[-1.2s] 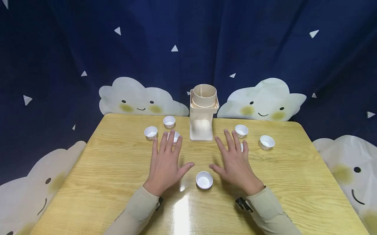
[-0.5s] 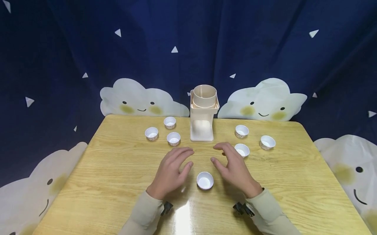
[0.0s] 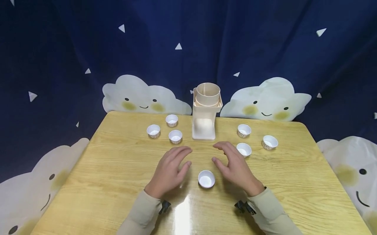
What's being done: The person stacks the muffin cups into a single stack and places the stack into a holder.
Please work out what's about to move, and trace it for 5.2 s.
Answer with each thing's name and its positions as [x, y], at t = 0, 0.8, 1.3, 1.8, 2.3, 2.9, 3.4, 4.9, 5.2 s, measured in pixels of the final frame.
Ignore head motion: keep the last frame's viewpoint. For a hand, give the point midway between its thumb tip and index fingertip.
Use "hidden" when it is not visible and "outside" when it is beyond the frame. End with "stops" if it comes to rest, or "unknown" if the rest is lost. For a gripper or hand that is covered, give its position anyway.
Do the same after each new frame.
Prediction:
white paper muffin cup: [206, 180] [206, 180] [206, 180] [206, 180] [206, 180] [206, 180] [206, 178] [200, 161] [199, 161]
left hand: [192, 156] [191, 157] [196, 165] [197, 170] [202, 176] [206, 178] [207, 178] [200, 161] [200, 161]
right hand: [215, 152] [217, 158] [220, 161] [220, 163] stops

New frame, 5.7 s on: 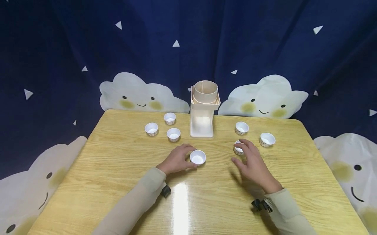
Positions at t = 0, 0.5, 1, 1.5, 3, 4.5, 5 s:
right hand: [235, 152] [244, 148] [247, 147] [247, 145] [244, 148] stops

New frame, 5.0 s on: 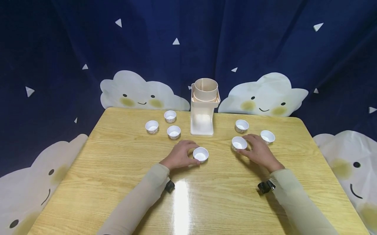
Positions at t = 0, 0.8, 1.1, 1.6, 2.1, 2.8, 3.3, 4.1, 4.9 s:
white paper muffin cup: [239, 144] [234, 144] [232, 143] [229, 144] [223, 146] [216, 148] [211, 150] [204, 152] [204, 153]
right hand: [242, 145] [237, 144] [235, 144] [231, 145] [226, 146] [219, 148] [212, 150] [207, 151] [207, 152]

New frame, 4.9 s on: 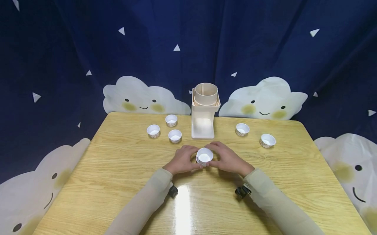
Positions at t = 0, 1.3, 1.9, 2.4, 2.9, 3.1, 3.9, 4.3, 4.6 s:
right hand: [207, 155] [209, 154] [213, 154] [217, 151] [223, 147] [227, 142] [245, 137] [255, 135] [261, 134]

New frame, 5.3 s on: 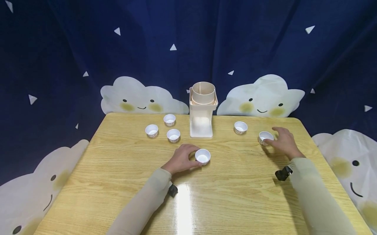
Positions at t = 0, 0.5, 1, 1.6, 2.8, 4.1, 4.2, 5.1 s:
white paper muffin cup: [266, 138] [266, 138] [265, 137] [265, 137] [264, 136] [257, 135] [255, 135] [238, 140]
right hand: [269, 134] [269, 137] [268, 137] [268, 138] [266, 137] [259, 135] [257, 135] [242, 140]

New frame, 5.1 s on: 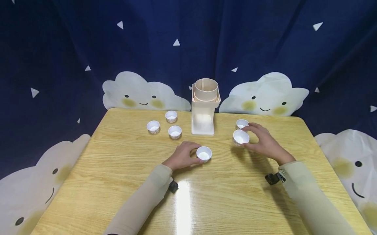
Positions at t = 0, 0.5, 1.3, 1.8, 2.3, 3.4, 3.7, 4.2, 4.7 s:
white paper muffin cup: [241, 138] [230, 141] [211, 149] [206, 151] [206, 152] stops
right hand: [244, 138] [233, 142] [214, 149] [209, 150] [209, 151] [213, 144] [220, 142] [235, 134] [243, 128]

